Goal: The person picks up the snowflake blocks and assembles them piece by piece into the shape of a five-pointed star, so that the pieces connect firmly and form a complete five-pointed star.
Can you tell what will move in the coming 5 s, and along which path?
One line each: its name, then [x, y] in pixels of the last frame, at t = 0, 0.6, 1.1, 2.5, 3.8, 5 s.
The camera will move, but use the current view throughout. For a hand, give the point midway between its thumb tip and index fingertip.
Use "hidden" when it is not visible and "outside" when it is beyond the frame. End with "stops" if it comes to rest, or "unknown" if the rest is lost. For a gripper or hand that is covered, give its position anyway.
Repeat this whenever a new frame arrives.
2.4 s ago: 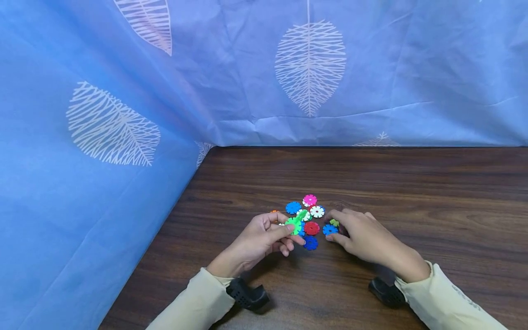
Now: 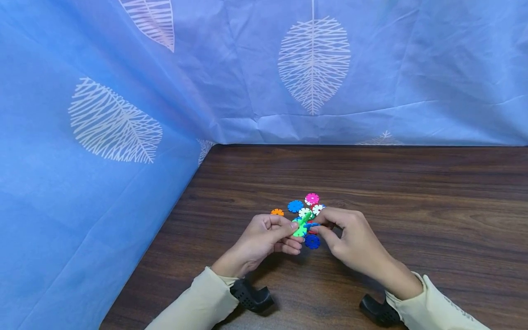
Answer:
bright green snowflake disc: [299, 229] [301, 231] [331, 207] [375, 210] stops
green snowflake disc: [305, 219] [308, 221] [343, 204] [385, 206] stops
blue snowflake disc: [313, 225] [312, 228] [342, 209] [386, 215] stops
white snowflake disc: hidden hidden [286, 227] [285, 232] [292, 233] [296, 235]
lime yellow snowflake disc: [340, 220] [340, 220] [340, 220] [340, 220] [325, 226] [307, 227]
left hand: [306, 230] [308, 231] [287, 222] [292, 232] [299, 231] [303, 230]
right hand: [318, 231] [317, 234] [352, 215] [386, 210] [331, 230] [314, 231]

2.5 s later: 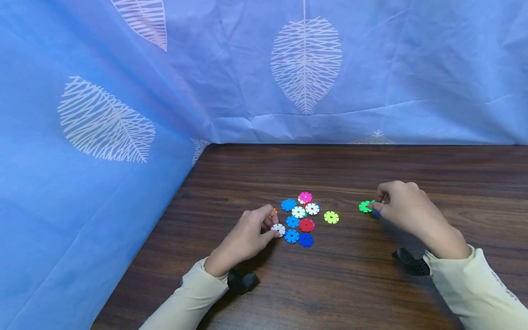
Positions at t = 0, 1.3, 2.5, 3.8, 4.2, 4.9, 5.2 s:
white snowflake disc: [278, 230] [285, 232] [289, 233] [289, 228] [289, 226] [291, 228] [291, 231]
lime yellow snowflake disc: [331, 217] [317, 224] [298, 224] [294, 218] [292, 215] [295, 217] [296, 219]
dark blue snowflake disc: [306, 240] [306, 240] [306, 240] [306, 241] [308, 242] [301, 222] [301, 225]
left hand: [285, 230] [292, 229] [295, 228] [293, 225] [293, 223] [295, 224] [298, 228]
right hand: [377, 208] [323, 228] [305, 229] [309, 241] [311, 244] [309, 224] [308, 227]

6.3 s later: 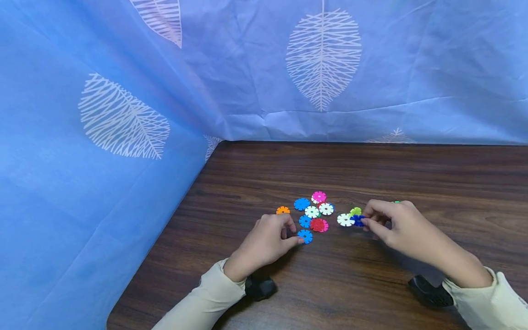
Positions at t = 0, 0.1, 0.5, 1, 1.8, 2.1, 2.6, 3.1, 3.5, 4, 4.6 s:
white snowflake disc: [345, 220] [355, 222] [380, 229] stops
lime yellow snowflake disc: [356, 213] [367, 215] [390, 224] [395, 225] stops
dark blue snowflake disc: [357, 221] [368, 224] [391, 233] stops
blue snowflake disc: [305, 237] [305, 237] [307, 238] [302, 240] [297, 218] [294, 216] [297, 217] [300, 220] [303, 222] [305, 223] [300, 217]
red snowflake disc: [318, 225] [318, 225] [318, 225] [318, 225] [318, 223] [318, 222] [323, 221] [315, 221] [316, 222] [316, 224] [311, 215]
left hand: [306, 238] [307, 239] [315, 241] [311, 241] [309, 220] [307, 218] [309, 220] [310, 222] [312, 224] [313, 227] [309, 221]
right hand: [369, 224] [379, 226] [404, 236] [407, 225] [322, 228] [322, 227] [326, 228] [323, 226] [321, 226] [321, 227] [324, 218]

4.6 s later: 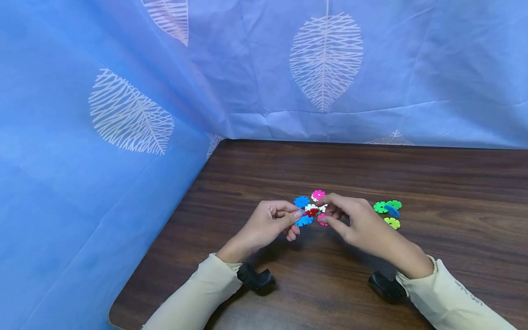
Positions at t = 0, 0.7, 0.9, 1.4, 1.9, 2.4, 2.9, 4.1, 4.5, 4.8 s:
blue snowflake disc: [301, 214] [298, 215] [298, 215] [298, 215] [296, 214] [296, 213] [295, 215] [416, 194] [416, 209] [412, 213]
red snowflake disc: [312, 212] [304, 205] [304, 206] [304, 207] [303, 203] [301, 202] [301, 204] [433, 192] [431, 205] [427, 209]
pink snowflake disc: [323, 220] [323, 219] [323, 220] [320, 217] [307, 209] [305, 209] [303, 211] [429, 198] [428, 213] [425, 216]
orange snowflake disc: [285, 208] [285, 208] [285, 208] [285, 208] [285, 208] [285, 208] [285, 208] [285, 208] [286, 215] [288, 223]
left hand: [310, 218] [306, 216] [306, 216] [305, 215] [303, 213] [303, 213] [302, 213] [289, 212] [291, 217] [294, 224]
right hand: [324, 215] [330, 222] [331, 222] [325, 221] [314, 212] [314, 213] [310, 214] [443, 205] [441, 216] [439, 220]

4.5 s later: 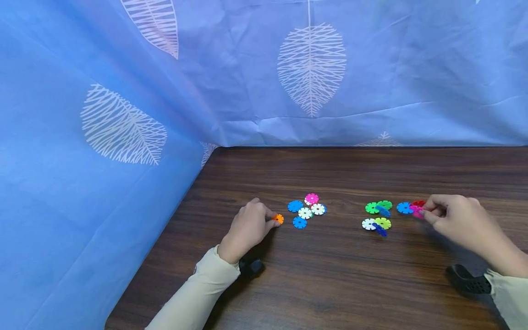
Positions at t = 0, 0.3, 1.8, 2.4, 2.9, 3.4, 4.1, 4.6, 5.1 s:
red snowflake disc: [418, 204] [415, 207] hidden [410, 210] stops
white snowflake disc: [318, 209] [318, 209] [318, 209] [318, 210] [315, 208] [302, 203] [297, 203] [296, 206] [293, 208]
left hand: [284, 220] [286, 227] [285, 221] [287, 221] [287, 216] stops
right hand: [430, 215] [428, 218] [375, 211] [322, 210] [319, 207] [304, 203] [301, 204] [299, 207] [297, 208]

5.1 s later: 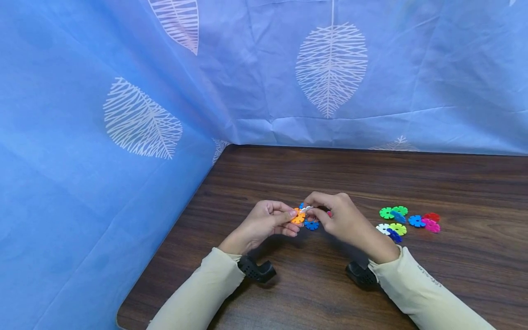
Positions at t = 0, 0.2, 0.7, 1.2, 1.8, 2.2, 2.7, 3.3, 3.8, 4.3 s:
white snowflake disc: [306, 209] [306, 209] [306, 205] [304, 204] [307, 205] [300, 198] [300, 196] [301, 199] stops
white snowflake disc: [316, 215] [316, 215] [316, 215] [316, 215] [317, 217] [311, 206] [308, 205] stops
left hand: [304, 215] [305, 215] [305, 213] [304, 214] [306, 213] [299, 206] stops
right hand: [312, 210] [312, 210] [319, 212] [323, 218] [323, 217] [317, 209] [316, 210] stops

